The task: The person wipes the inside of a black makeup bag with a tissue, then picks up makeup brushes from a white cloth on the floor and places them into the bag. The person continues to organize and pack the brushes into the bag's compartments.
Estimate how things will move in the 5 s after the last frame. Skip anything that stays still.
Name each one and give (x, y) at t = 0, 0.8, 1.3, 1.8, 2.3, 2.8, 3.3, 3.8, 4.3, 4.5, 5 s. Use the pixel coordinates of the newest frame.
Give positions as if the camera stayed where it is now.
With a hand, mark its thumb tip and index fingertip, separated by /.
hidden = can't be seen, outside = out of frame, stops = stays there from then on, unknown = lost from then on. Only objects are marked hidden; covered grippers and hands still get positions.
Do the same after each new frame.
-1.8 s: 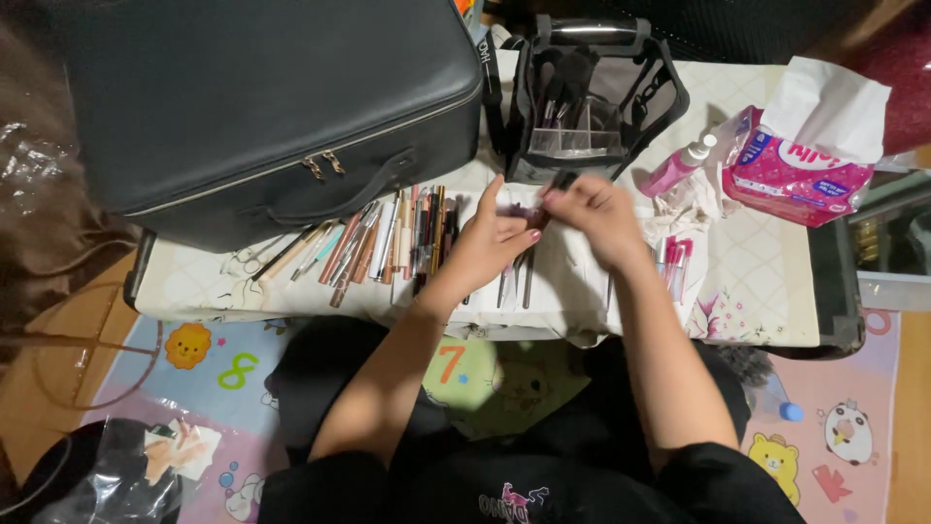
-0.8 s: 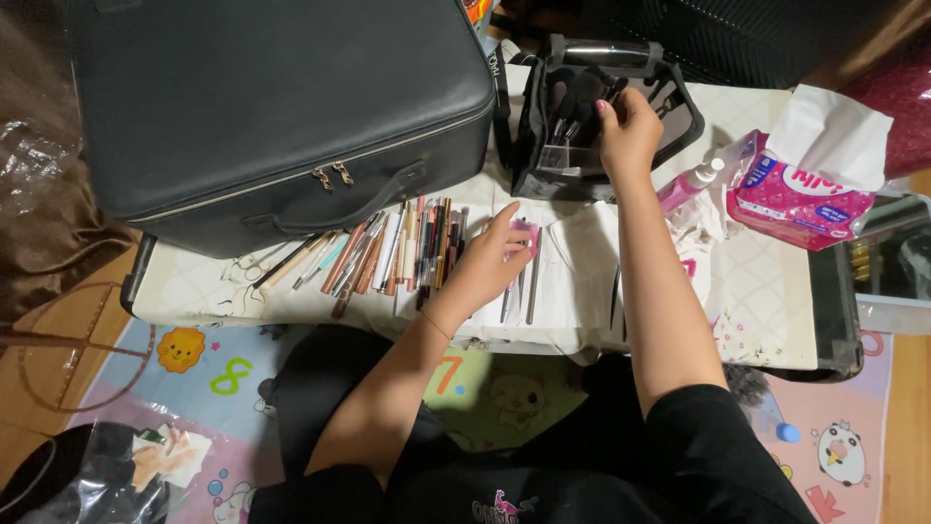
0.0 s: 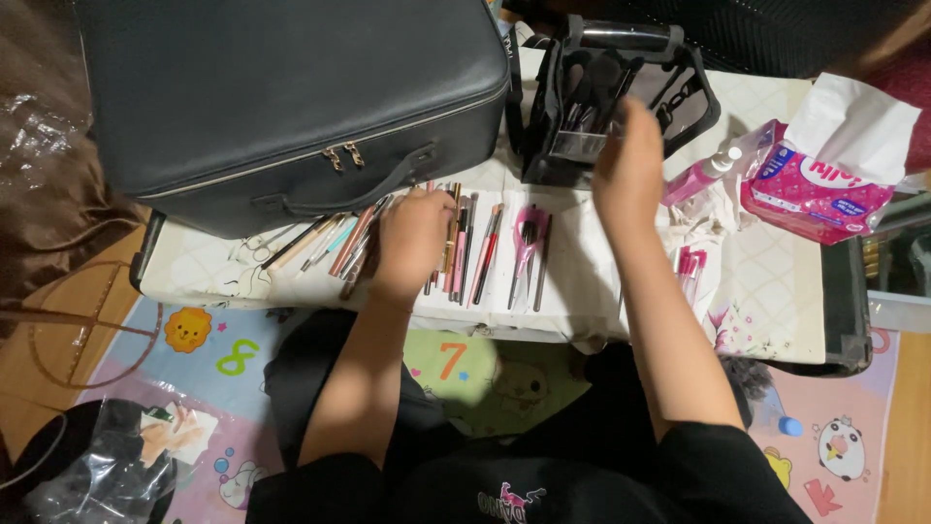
bunch of gray-brown eye brushes: (470, 245) (470, 245) hidden hidden hidden hidden (485, 226) (493, 223) (523, 239) (530, 237) (540, 241)
left hand: (446, 212)/(451, 210) (450, 238)/(453, 235) (465, 246)/(460, 242) (467, 239)/(467, 234) (479, 232)/(464, 230) (475, 233)/(475, 233) (490, 228)/(480, 230) (498, 215)/(495, 229) (521, 227)/(531, 236) (528, 235)/(537, 246) (533, 241)/(541, 258)
right hand: (617, 147)/(629, 97) (488, 278)/(465, 254) (491, 278)/(469, 260) (493, 284)/(474, 258) (496, 286)/(476, 256) (522, 266)/(510, 246) (537, 258)/(540, 241) (506, 263)/(519, 250) (533, 219)/(532, 200) (542, 214)/(544, 200) (606, 184)/(606, 173)

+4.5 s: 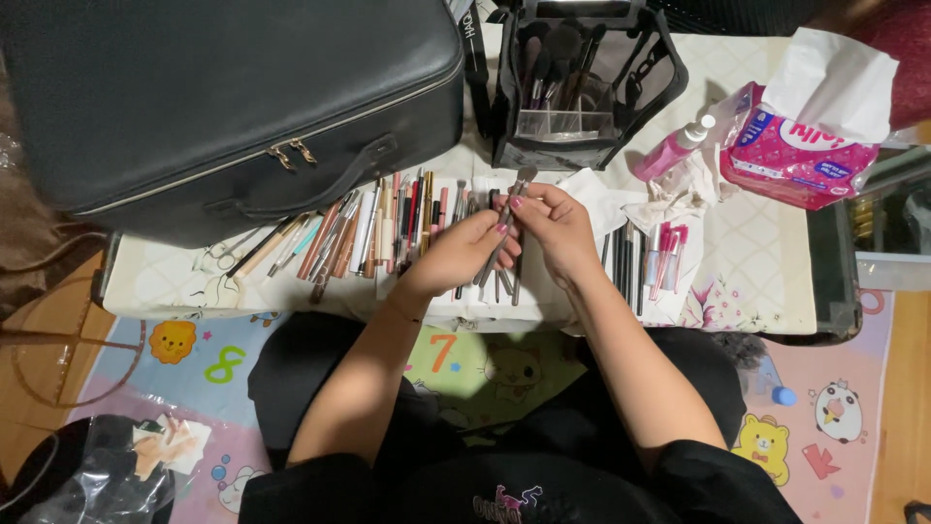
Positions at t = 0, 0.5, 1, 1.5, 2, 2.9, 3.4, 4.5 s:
bunch of gray-brown eye brushes: (502, 226) (513, 229) (575, 158) (597, 84) (588, 86) (577, 80) stops
left hand: (501, 224)/(512, 233) (507, 230)/(516, 246) (516, 225)/(520, 213) (510, 235)/(522, 222) (509, 240)/(522, 227) (431, 225)/(441, 226) (442, 227)/(447, 229) (470, 235)/(462, 231)
right hand: (512, 202)/(514, 187) (577, 166)/(577, 153) (579, 136)/(592, 143) (602, 61)/(608, 59) (576, 90)/(583, 79) (519, 225)/(518, 210) (496, 259)/(513, 255) (497, 219)/(497, 222)

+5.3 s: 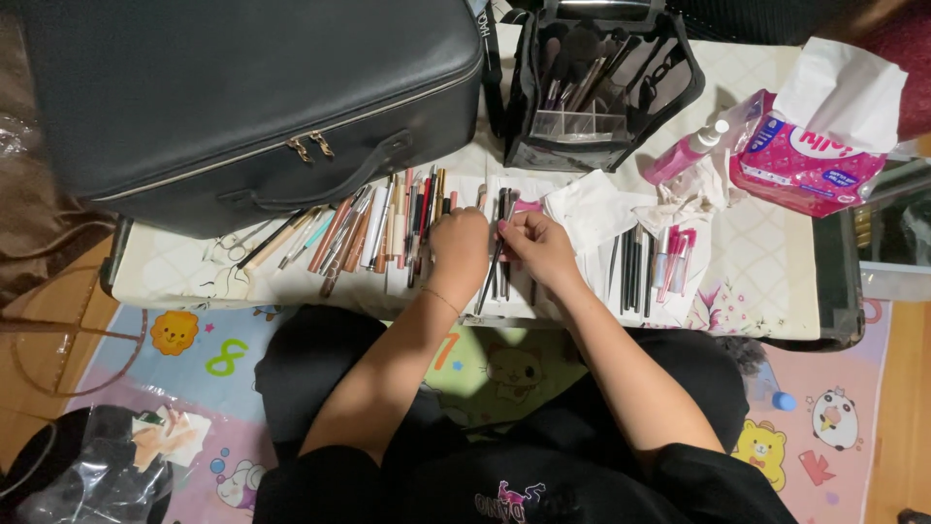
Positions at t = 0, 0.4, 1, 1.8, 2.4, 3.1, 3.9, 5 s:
bunch of red, pink and black brushes: (489, 253) (492, 245) (497, 248) (495, 248) (501, 248) (544, 194) (594, 78) (591, 75)
left hand: (469, 225)/(472, 228) (485, 232)/(477, 235) (504, 236)/(500, 227) (501, 222)/(498, 214) (515, 222)/(501, 222) (513, 201)/(510, 201) (514, 211)/(516, 210) (516, 211)/(516, 209)
right hand: (502, 225)/(503, 226) (504, 225)/(504, 222) (514, 217)/(510, 214) (508, 217)/(506, 217) (513, 221)/(511, 216) (555, 168)/(559, 165) (596, 75)/(598, 62) (581, 90)/(609, 52)

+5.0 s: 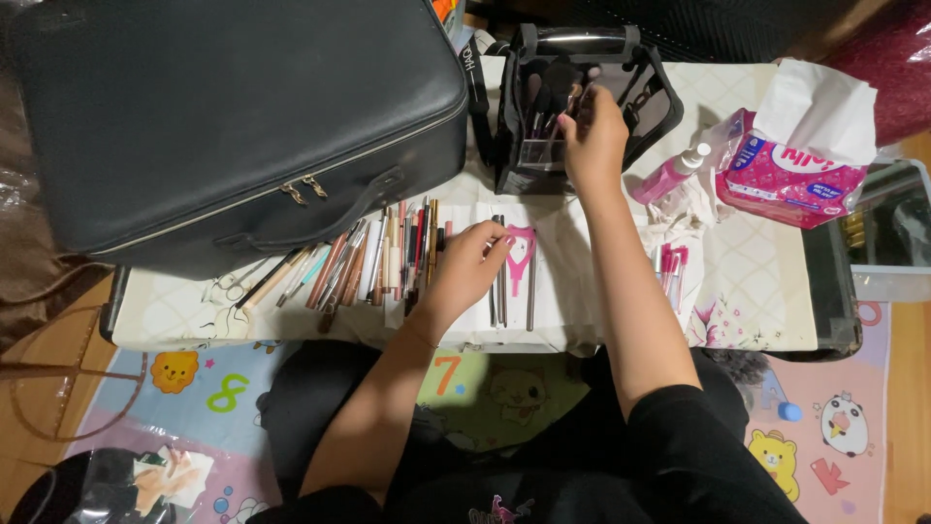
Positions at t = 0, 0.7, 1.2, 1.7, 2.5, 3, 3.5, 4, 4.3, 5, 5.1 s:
thin dark gray makeup brush: (503, 284) (503, 284) (503, 284) (502, 272) (507, 267) (505, 260) (500, 243) (524, 240) (549, 207) (516, 231) (520, 225)
slim black makeup brush: (493, 282) (493, 282) (493, 282) (493, 282) (485, 266) (462, 244) (477, 246) (474, 248) (494, 260) (483, 250) (483, 248)
left hand: (508, 243)/(508, 240) (493, 234)/(495, 232) (441, 243)/(452, 242) (490, 256)/(483, 258) (485, 238)/(476, 241) (465, 228)/(464, 229) (506, 225)/(500, 227) (498, 223)/(498, 226) (513, 263)/(510, 256) (512, 248)/(503, 246) (515, 249)/(503, 248)
right hand: (565, 123)/(590, 87) (580, 67)/(575, 57) (537, 231)/(533, 214) (498, 279)/(516, 277) (502, 279)/(520, 273) (501, 264)/(516, 265) (498, 254)/(500, 258) (520, 236)/(520, 238) (530, 216)/(537, 222) (520, 232)/(513, 228) (521, 229)/(513, 223)

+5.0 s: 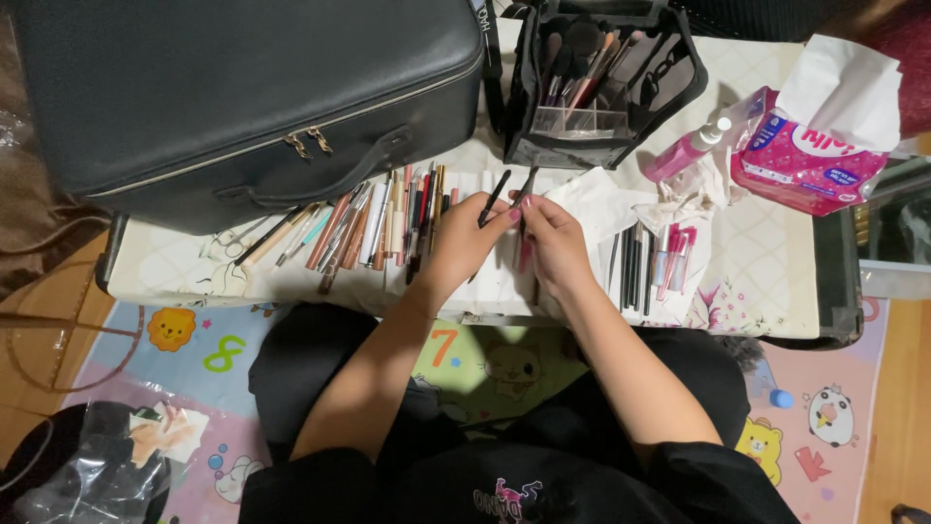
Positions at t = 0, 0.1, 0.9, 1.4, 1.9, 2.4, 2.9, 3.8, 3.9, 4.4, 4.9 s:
thin dark gray makeup brush: (524, 196) (529, 189) (657, 35) (623, 57) (608, 75) (608, 76) (608, 68) hidden hidden hidden hidden
slim black makeup brush: (490, 205) (491, 204) (519, 223) (526, 229) (524, 227) (522, 221) (521, 214) (527, 200) (529, 195) (613, 56) (585, 81)
left hand: (518, 217)/(509, 215) (521, 218)/(509, 217) (522, 234)/(524, 227) (528, 237)/(529, 232) (529, 236)/(528, 234) (523, 231)/(526, 224) (518, 227)/(523, 221) (524, 208)/(518, 190) (531, 209)/(520, 191) (485, 197)/(479, 165) (448, 203)/(454, 186)
right hand: (528, 201)/(520, 197) (528, 197)/(521, 192) (642, 46)/(650, 43) (615, 65)/(619, 51) (586, 96)/(597, 90) (593, 91)/(596, 85) (597, 78)/(600, 77) (540, 198)/(541, 195) (540, 188)/(543, 186) (624, 55)/(631, 40) (588, 98)/(595, 91)

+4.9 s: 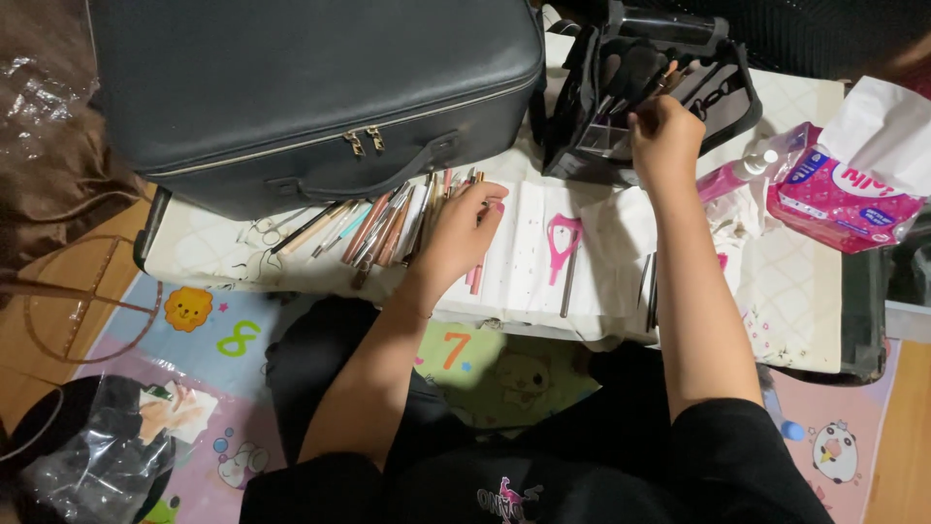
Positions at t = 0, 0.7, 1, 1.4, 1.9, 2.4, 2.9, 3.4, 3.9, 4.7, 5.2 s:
left hand: (496, 210)/(502, 194) (439, 234)/(439, 213) (454, 253)/(443, 213) (469, 265)/(462, 222) (459, 247)/(412, 208) (479, 257)/(441, 218) (448, 238)/(396, 211) (482, 259)/(430, 223) (464, 247)/(426, 212) (465, 264)/(451, 224) (484, 271)/(465, 227)
right hand: (638, 121)/(645, 116) (545, 272)/(537, 244) (515, 282)/(504, 253) (509, 287)/(500, 259) (493, 287)/(484, 254) (487, 289)/(481, 261) (487, 288)/(480, 254) (483, 285)/(482, 262) (488, 284)/(488, 250) (485, 279)/(486, 247) (493, 279)/(496, 248)

